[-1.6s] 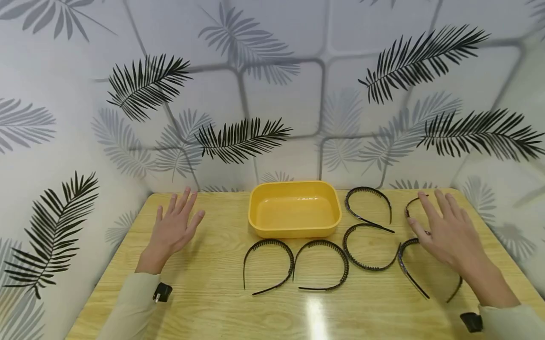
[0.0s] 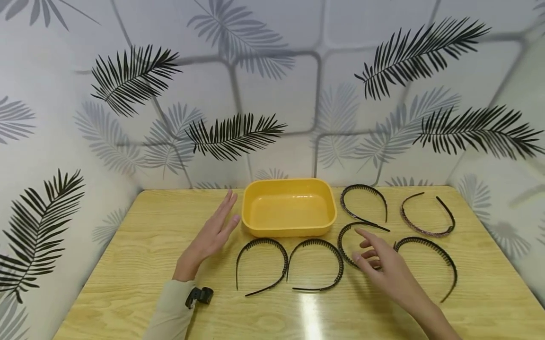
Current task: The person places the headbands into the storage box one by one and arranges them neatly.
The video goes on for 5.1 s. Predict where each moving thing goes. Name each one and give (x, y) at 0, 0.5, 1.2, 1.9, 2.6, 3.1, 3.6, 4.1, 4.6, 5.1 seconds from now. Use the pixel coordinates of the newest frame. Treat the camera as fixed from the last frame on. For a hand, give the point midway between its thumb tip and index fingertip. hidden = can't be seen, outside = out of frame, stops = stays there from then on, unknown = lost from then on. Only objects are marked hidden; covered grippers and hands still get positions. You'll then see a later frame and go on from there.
black toothed headband: (316, 263) (316, 263) (315, 263) (316, 272) (321, 271) (316, 258) (312, 243) (305, 228) (292, 213) (281, 201)
right hand: (349, 236) (341, 246) (331, 262) (331, 267) (335, 256) (332, 243) (328, 230) (322, 216) (310, 203) (299, 193)

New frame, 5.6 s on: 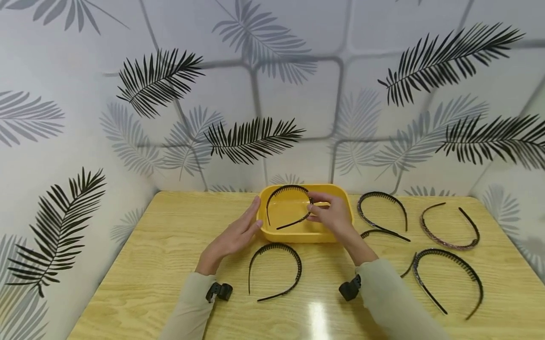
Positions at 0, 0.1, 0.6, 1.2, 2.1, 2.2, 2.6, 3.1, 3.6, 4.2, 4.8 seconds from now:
right hand: (307, 198) (306, 199) (303, 203) (301, 208) (306, 201) (307, 199) (307, 198) (309, 215) (310, 237) (298, 252) (293, 260)

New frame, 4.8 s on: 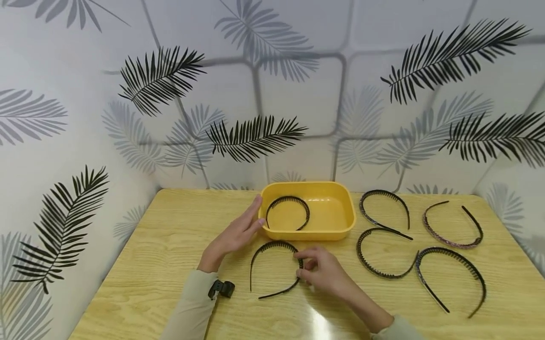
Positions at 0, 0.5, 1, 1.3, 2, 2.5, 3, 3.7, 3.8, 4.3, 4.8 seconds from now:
black toothed headband: (277, 267) (279, 275) (283, 273) (288, 272) (297, 253) (301, 235) (299, 214) (297, 203) (296, 202) (294, 202) (292, 206)
right hand: (294, 258) (296, 259) (300, 253) (305, 250) (315, 235) (321, 220) (321, 206) (316, 195) (315, 195) (312, 193) (309, 196)

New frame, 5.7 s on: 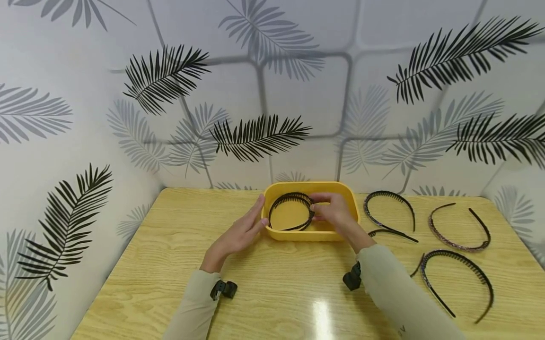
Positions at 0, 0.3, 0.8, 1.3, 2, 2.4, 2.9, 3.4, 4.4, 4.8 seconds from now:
right hand: (309, 199) (308, 201) (307, 202) (306, 203) (309, 201) (313, 195) (323, 197) (350, 206) (428, 204) (464, 204)

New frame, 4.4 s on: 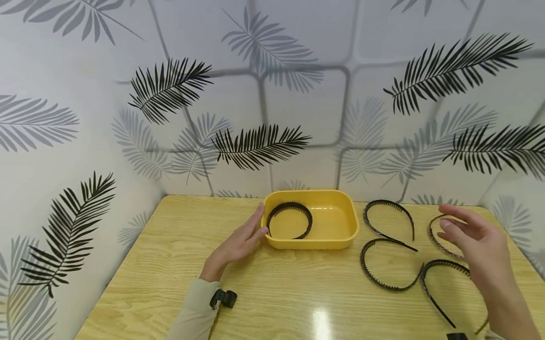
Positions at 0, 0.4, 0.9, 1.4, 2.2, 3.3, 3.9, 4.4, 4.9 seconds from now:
pink patterned dark headband: (454, 237) (454, 237) (454, 237) (454, 237) (460, 239) (467, 238) (465, 229) (453, 221) (441, 218)
right hand: (426, 212) (461, 211) (478, 224) (471, 232) (469, 240) (480, 231) (478, 226) (462, 221) (452, 219)

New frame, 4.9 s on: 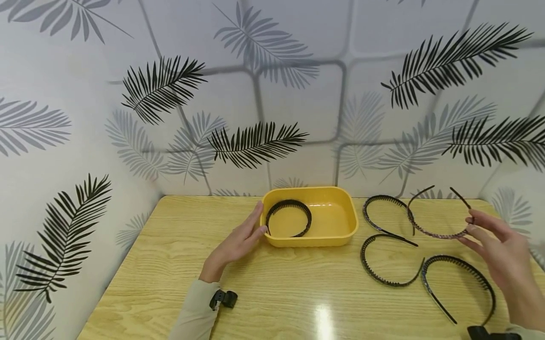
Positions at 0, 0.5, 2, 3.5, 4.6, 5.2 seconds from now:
pink patterned dark headband: (440, 213) (425, 211) (378, 211) (330, 207) (304, 211) (295, 214)
right hand: (452, 214) (438, 210) (394, 214) (346, 204) (321, 204) (312, 205)

